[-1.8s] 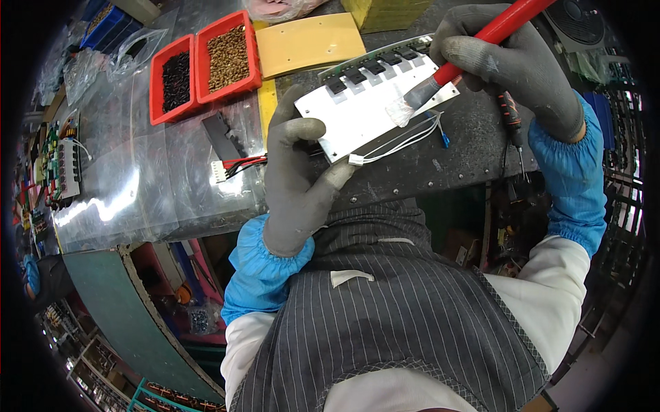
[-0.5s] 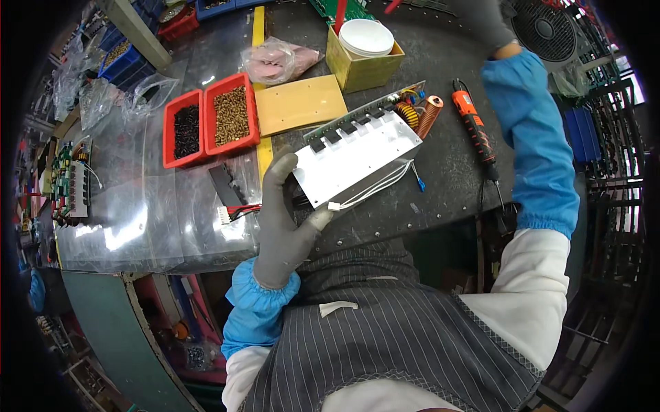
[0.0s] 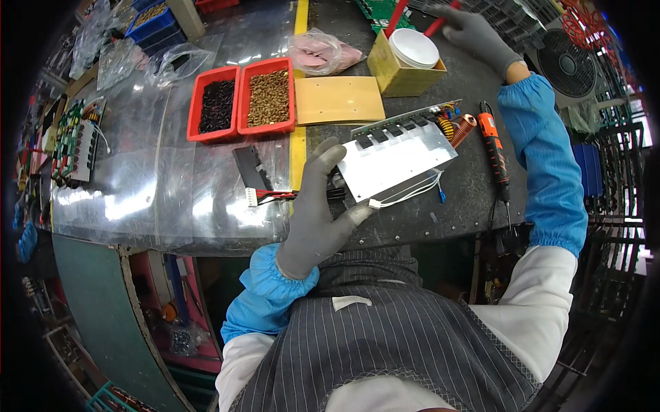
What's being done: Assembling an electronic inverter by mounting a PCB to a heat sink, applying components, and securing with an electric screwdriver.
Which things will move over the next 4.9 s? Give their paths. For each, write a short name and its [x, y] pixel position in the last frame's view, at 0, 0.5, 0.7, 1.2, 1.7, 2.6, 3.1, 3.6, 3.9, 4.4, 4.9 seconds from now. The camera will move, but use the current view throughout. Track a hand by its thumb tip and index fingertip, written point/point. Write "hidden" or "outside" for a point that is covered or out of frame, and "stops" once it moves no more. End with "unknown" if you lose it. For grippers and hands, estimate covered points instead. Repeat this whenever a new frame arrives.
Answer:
inverter circuit board with aluminium heat sinks: [398, 157] [394, 157] [392, 160] [390, 157] [389, 156] [393, 158] [390, 160] [393, 159] [391, 156] [394, 160] [363, 159]
pink thermal pad strip: hidden hidden hidden hidden hidden hidden hidden [308, 30] [317, 22] [324, 19] [383, 181]
left hand: [363, 210]/[337, 153] [370, 209]/[344, 149] [371, 210]/[347, 149] [376, 210]/[345, 147] [378, 208]/[344, 147] [373, 209]/[348, 147] [373, 212]/[347, 150] [372, 208]/[347, 149] [371, 207]/[344, 147] [371, 212]/[344, 152] [367, 206]/[334, 152]
right hand: [438, 25]/[428, 17] [318, 63]/[316, 57] [319, 64]/[321, 53] [322, 40]/[321, 33] [315, 53]/[308, 44] [319, 46]/[319, 41] [316, 62]/[314, 55] [315, 25]/[313, 20] [324, 6]/[321, 5] outside [383, 169]/[381, 162]

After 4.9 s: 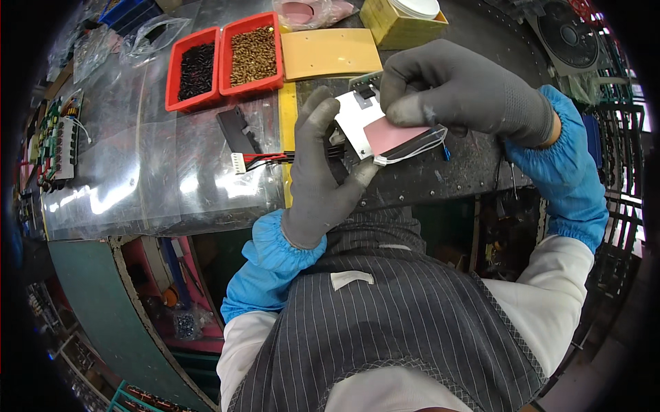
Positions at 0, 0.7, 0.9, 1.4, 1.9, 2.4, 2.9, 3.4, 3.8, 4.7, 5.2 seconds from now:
inverter circuit board with aluminium heat sinks: [366, 111] [361, 114] [362, 114] [390, 113] [392, 112] [394, 108] [396, 104] [390, 105] [389, 107] [379, 114] [377, 114]
pink thermal pad strip: [394, 133] [387, 144] [389, 142] [407, 128] [413, 128] [408, 127] [411, 121] [397, 130] [398, 119] hidden hidden
left hand: [371, 164]/[334, 103] [373, 168]/[372, 142] [371, 168]/[375, 144] [370, 171]/[372, 147] [369, 169]/[373, 147] [367, 166]/[363, 131] [365, 167]/[364, 136] [366, 168]/[363, 147] [361, 169]/[296, 98] [319, 96]/[292, 60] [327, 100]/[322, 50]
right hand: [394, 117]/[390, 112] [383, 131]/[392, 124] [393, 130]/[395, 115] [447, 105]/[443, 79] [459, 102]/[458, 77] [417, 184]/[413, 139] [394, 196]/[387, 147] [412, 169]/[421, 115] [451, 84]/[454, 69] [435, 83]/[439, 74] [428, 71]/[429, 63]

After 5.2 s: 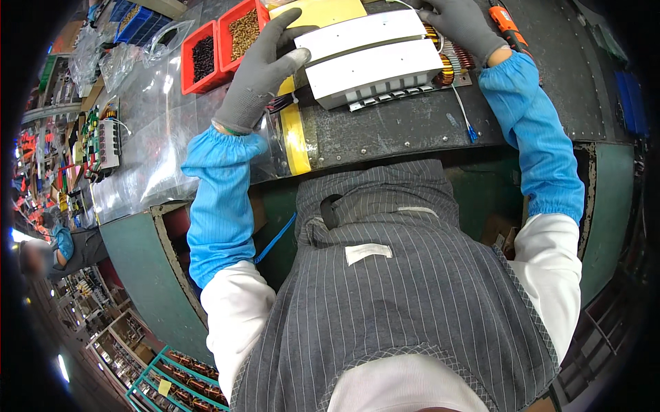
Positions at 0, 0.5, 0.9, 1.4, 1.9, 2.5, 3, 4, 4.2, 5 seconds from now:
pink thermal pad strip: hidden hidden hidden outside outside [397, 135] [370, 150] [378, 75] stops
left hand: [304, 55]/[298, 14] [261, 4]/outside outside outside outside [334, 128]/[337, 96] [346, 148]/[349, 137] [347, 90]/[327, 92] [347, 93]/[327, 93] [343, 86]/[322, 89]
right hand: [421, 12]/[421, 5] [482, 44]/[482, 26] [511, 77]/[511, 64] [509, 81]/[508, 67] [494, 91]/[491, 75] [405, 144]/[390, 132] [403, 168]/[395, 149] [422, 70]/[439, 73] [425, 67]/[446, 63] [425, 65]/[446, 57]

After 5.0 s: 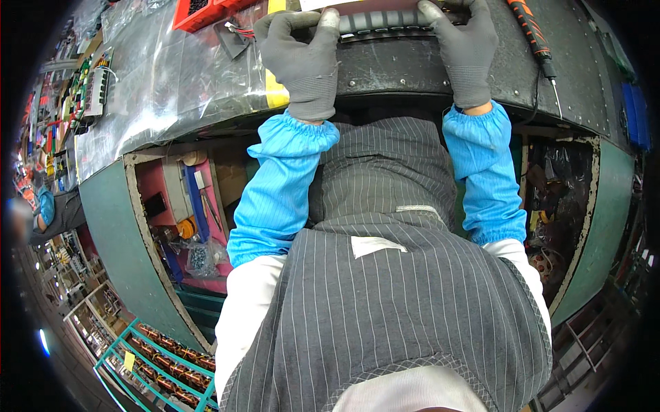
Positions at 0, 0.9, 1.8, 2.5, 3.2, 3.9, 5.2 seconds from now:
inverter circuit board with aluminium heat sinks: [373, 16] outside outside outside [389, 10] outside [376, 18]
pink thermal pad strip: [375, 5] outside [372, 11] [373, 16] hidden hidden hidden
left hand: [337, 14]/[314, 19] outside [328, 28]/[300, 2] [327, 29]/[302, 5] [335, 41]/[310, 14] [335, 43]/[313, 13] [321, 3]/outside
right hand: [428, 5]/[450, 0] outside [422, 5]/outside [423, 27]/[422, 25] outside outside outside

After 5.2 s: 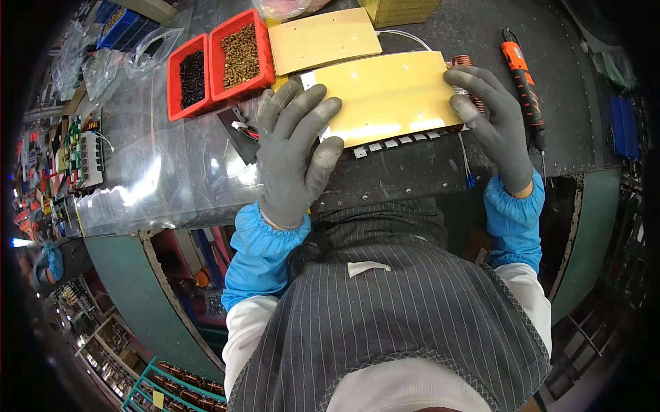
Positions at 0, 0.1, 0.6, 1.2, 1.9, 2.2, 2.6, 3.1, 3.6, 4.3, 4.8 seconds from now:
yellow insulation sheet with holes: [386, 98] [385, 97] [380, 97] [375, 110] stops
small black screw: hidden hidden hidden hidden hidden hidden hidden [354, 94] [394, 51] [402, 62] hidden
left hand: [339, 139]/[333, 104] [344, 139]/[331, 104] [345, 141]/[328, 105] [204, 80]/[206, 64] [159, 76]/[182, 71] [171, 78]/[189, 65] [293, 77]/[317, 49] [341, 83]/[358, 50] [345, 67]/[356, 47] [312, 73]/[331, 58] [318, 67]/[334, 52]
right hand: [454, 102]/[449, 76] [452, 103]/[448, 77] [453, 104]/[449, 75] [480, 106]/[478, 77] [486, 99]/[483, 71] [482, 99]/[478, 70] [386, 101]/[360, 73] [365, 106]/[348, 79] [402, 57]/[390, 43] [407, 61]/[406, 53] [395, 68]/[389, 56]

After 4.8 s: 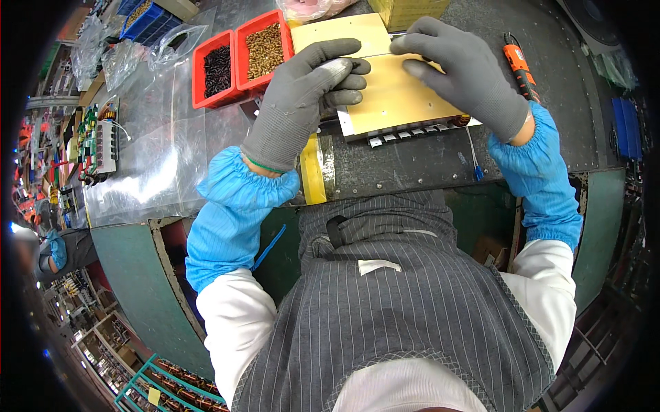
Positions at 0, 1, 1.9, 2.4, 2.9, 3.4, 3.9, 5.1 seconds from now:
small black screw: hidden hidden hidden hidden hidden [386, 72] [433, 103] [428, 103]
left hand: [341, 60]/[354, 49] [305, 60]/[321, 65] [326, 61]/[339, 75] [322, 70]/[336, 69] [328, 69]/[343, 69] [373, 60]/[386, 73] [351, 103]/[352, 82] [348, 114]/[346, 88]
right hand: [408, 65]/[403, 54] [377, 65]/[372, 57] [391, 105]/[389, 93] [403, 114]/[392, 101] [396, 109]/[391, 100] [393, 83]/[393, 64] [444, 102]/[441, 94] outside

